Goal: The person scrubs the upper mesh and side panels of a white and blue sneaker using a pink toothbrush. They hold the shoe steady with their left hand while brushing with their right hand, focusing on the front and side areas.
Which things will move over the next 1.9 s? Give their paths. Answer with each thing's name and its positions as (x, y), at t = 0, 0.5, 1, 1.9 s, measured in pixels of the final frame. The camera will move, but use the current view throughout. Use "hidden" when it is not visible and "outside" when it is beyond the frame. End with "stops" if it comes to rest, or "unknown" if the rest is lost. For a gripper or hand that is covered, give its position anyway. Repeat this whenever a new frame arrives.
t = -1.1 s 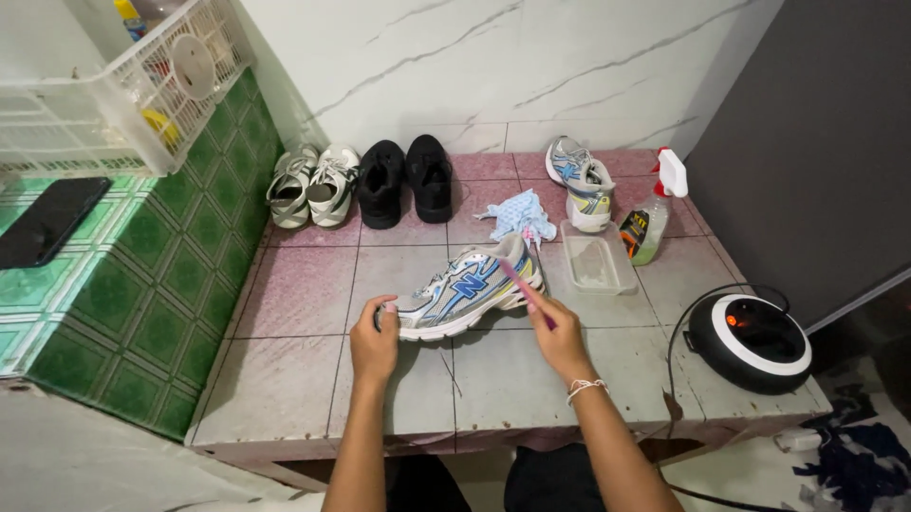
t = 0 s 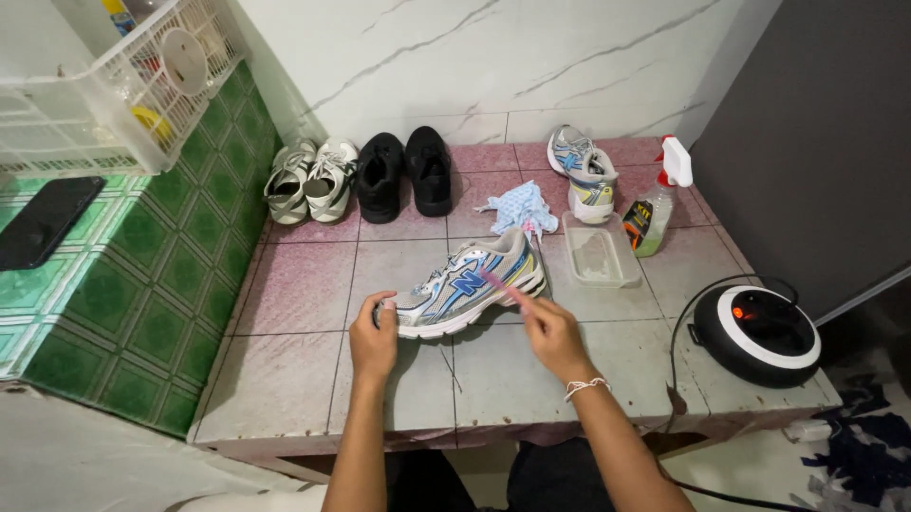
pink toothbrush: (510, 292) (504, 299) (491, 302) (499, 304)

